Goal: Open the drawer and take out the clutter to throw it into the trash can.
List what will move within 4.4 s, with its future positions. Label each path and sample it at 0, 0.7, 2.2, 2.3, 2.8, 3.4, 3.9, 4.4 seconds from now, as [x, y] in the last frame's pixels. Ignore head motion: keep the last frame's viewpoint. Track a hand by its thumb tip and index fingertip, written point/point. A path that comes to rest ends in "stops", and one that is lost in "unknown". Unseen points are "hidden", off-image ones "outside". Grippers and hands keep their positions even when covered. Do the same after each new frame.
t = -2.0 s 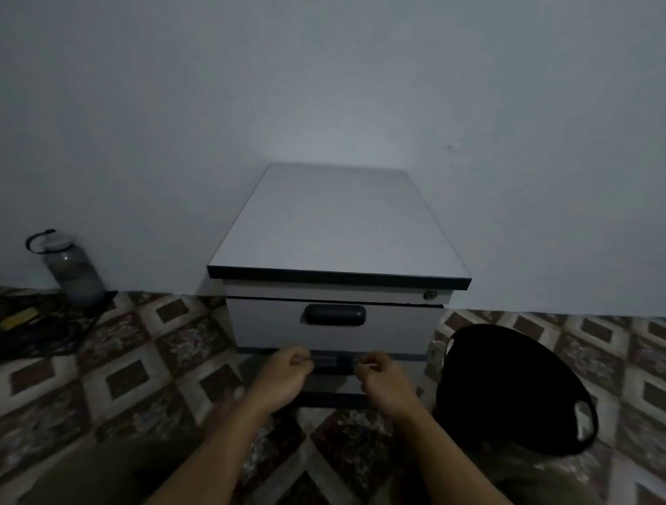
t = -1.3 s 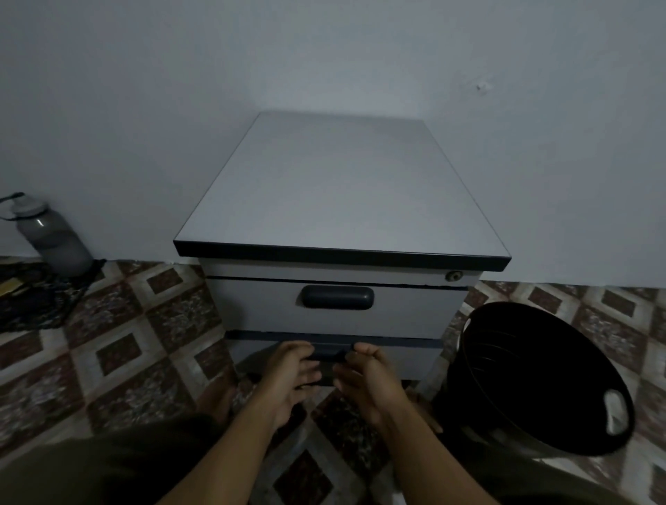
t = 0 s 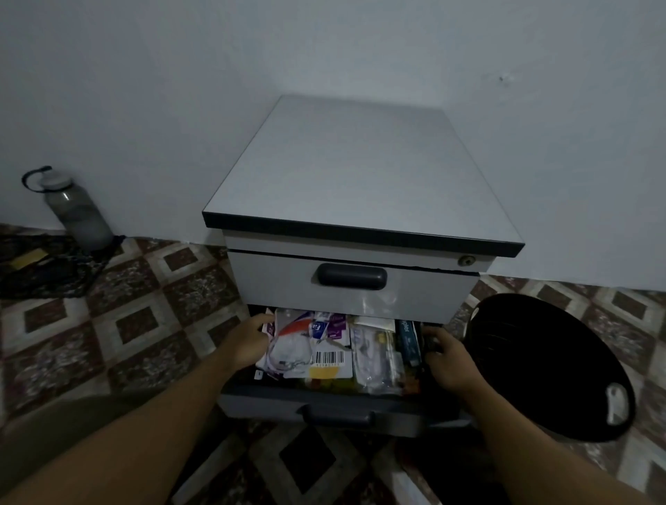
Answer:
grey drawer with dark handle: [335, 380] [332, 415] [334, 427] stops
large bunch of plastic and card packaging: [333, 352] [333, 352] [332, 408] [332, 410] [332, 406] [336, 402] stops
left hand: [258, 340]/[277, 327] [262, 393]/[275, 356] [295, 395]/[284, 369] [299, 404]/[292, 382] [293, 390]/[294, 362] [314, 402]/[298, 363] [334, 409]/[319, 355] [348, 388]/[327, 345]
right hand: [434, 361]/[421, 335] [439, 424]/[420, 384] [400, 413]/[425, 392] [399, 418]/[421, 388] [383, 413]/[399, 386] [369, 406]/[384, 366] [347, 396]/[381, 353] [346, 394]/[366, 348]

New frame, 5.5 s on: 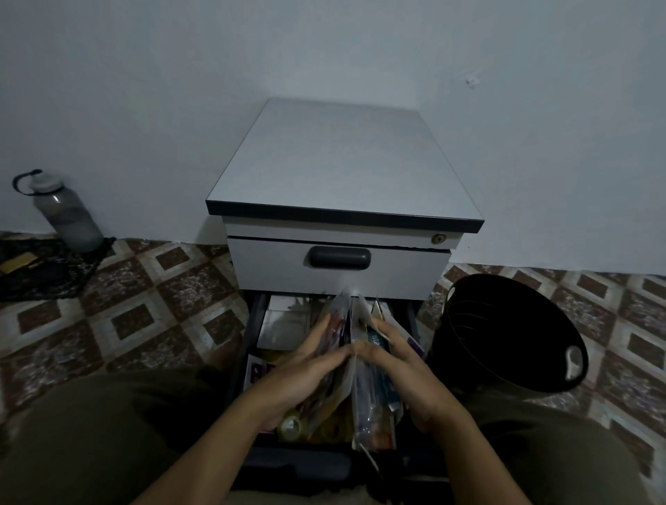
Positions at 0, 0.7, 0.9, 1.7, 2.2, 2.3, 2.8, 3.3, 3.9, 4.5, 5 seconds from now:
large bunch of plastic and card packaging: [350, 367] [342, 372] [343, 373] [353, 369] [403, 351] [437, 345] [645, 338] [561, 325] [504, 347] [484, 349] [484, 349]
left hand: [351, 336]/[333, 303] [345, 354]/[324, 321] [344, 357]/[327, 325] [355, 355]/[339, 304] [406, 327]/[391, 273] [440, 316]/[420, 258] outside/[592, 231] [589, 295]/[548, 270] [515, 316]/[504, 302] [483, 306]/[475, 289] [329, 316]/[326, 302]
right hand: [358, 342]/[361, 315] [349, 353]/[348, 336] [360, 360]/[344, 347] [354, 360]/[349, 320] [406, 333]/[401, 289] [438, 319]/[435, 269] outside/[660, 250] [576, 298]/[574, 281] [508, 328]/[523, 307] [505, 325]/[509, 293] [424, 308]/[420, 293]

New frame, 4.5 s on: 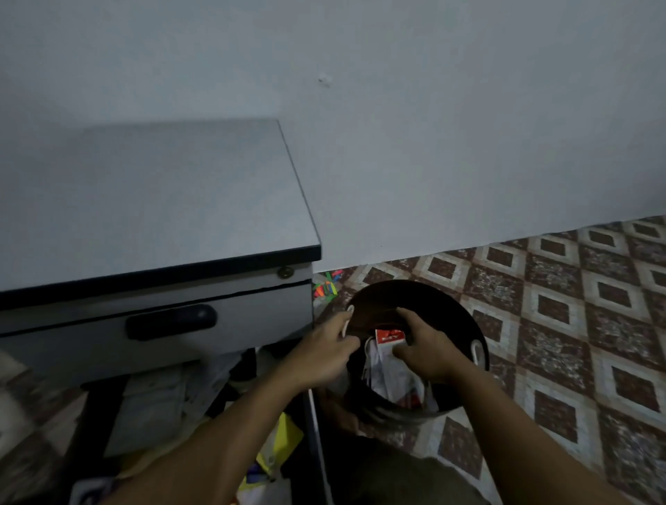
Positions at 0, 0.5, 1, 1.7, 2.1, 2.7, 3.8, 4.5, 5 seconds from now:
bunch of white and purple wrappers: [166, 401] [166, 401] [166, 401] [190, 382] [183, 401] [185, 466] [185, 463] [196, 458] [208, 455]
left hand: [359, 335]/[356, 312] [168, 404]/[172, 379] [169, 421]/[158, 375] [183, 410]/[192, 384] [160, 439]/[182, 412] outside/[160, 465] outside [122, 441]/[132, 438] [175, 465]/[146, 422]
right hand: [395, 345]/[397, 304] [284, 362]/[285, 338] [230, 417]/[243, 370] [232, 412]/[251, 364] [222, 437]/[239, 425] [235, 479]/[231, 474] [235, 460]/[261, 418] [268, 421]/[270, 410] [235, 461]/[276, 418]

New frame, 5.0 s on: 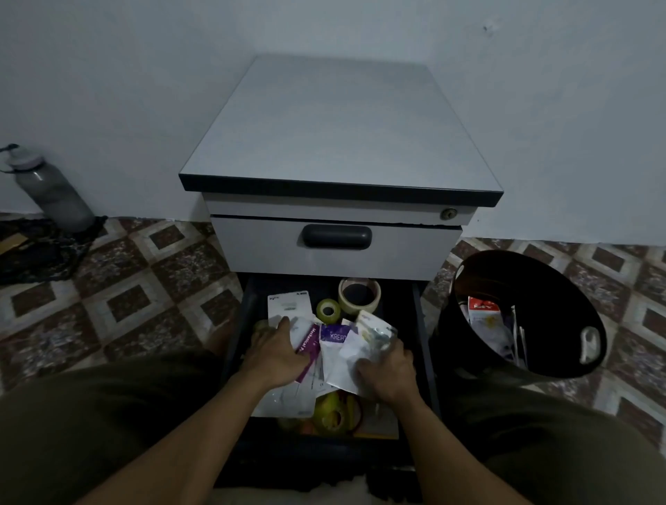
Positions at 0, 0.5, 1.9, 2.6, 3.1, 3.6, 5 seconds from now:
bunch of white and purple wrappers: [321, 356] [325, 362] [323, 366] [329, 361] [350, 334] [372, 342] [553, 330]
left hand: [314, 351]/[286, 315] [316, 363]/[313, 344] [310, 340]/[302, 324] [316, 343]/[316, 315] [338, 309]/[334, 278] [359, 315]/[351, 276] [536, 304]/[541, 303]
right hand: [358, 363]/[388, 343] [359, 362]/[380, 339] [352, 365]/[355, 339] [336, 353]/[351, 308] [360, 323]/[370, 281] [385, 333]/[396, 288] [558, 318]/[560, 299]

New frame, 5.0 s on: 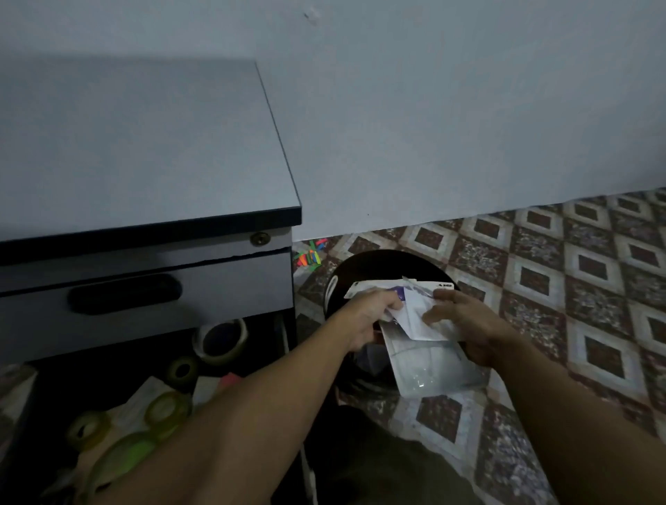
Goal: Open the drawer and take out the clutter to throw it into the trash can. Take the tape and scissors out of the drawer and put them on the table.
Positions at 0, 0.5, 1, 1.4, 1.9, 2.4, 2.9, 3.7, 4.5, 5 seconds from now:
bunch of white and purple wrappers: [421, 331] [383, 336] [368, 345] stops
black stapler box: outside outside outside outside outside outside outside outside [186, 419] [315, 371]
left hand: [400, 308]/[405, 305] [382, 300]/[362, 291] [271, 333]/[269, 338] [66, 397]/[78, 390] [70, 463]/[84, 436] [47, 422]/[56, 392] [29, 426]/[40, 381] [32, 425]/[40, 376] [86, 397]/[89, 363] [283, 371]/[284, 339]
right hand: [420, 319]/[425, 294] [410, 315]/[416, 299] [347, 321]/[339, 318] [230, 366]/[224, 359] [190, 408]/[185, 392] [132, 452]/[122, 438] outside/[37, 494] outside/[41, 490] [183, 407]/[168, 386] [315, 357]/[300, 334]

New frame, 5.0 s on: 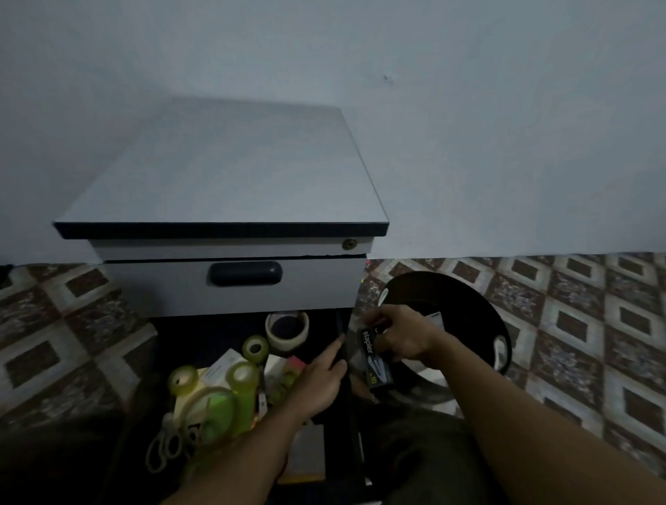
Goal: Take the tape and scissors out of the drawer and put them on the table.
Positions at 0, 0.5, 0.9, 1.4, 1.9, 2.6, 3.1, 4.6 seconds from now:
black stapler box: [375, 358] [418, 346] [412, 352] [412, 352] [412, 352] [412, 352] [412, 352] hidden
small yellowish tape roll: [192, 478] [192, 478] [192, 478] [192, 478] [192, 478] [190, 478] [201, 469] [123, 178]
small yellowish tape roll: [252, 468] [252, 468] [252, 468] [252, 468] [252, 468] [248, 464] [250, 464] [207, 173]
left hand: [344, 357]/[345, 332] [354, 360]/[358, 332] [351, 361]/[356, 334] [312, 359]/[309, 334] [196, 387]/[201, 378] [204, 475]/[210, 426] [220, 476]/[214, 417] [144, 191]/[144, 161]
right hand: [378, 345]/[365, 325] [422, 336]/[416, 318] [433, 338]/[434, 317] [390, 315]/[384, 311] [282, 366]/[276, 361] [251, 461]/[241, 447] [253, 465]/[246, 447] [204, 179]/[218, 179]

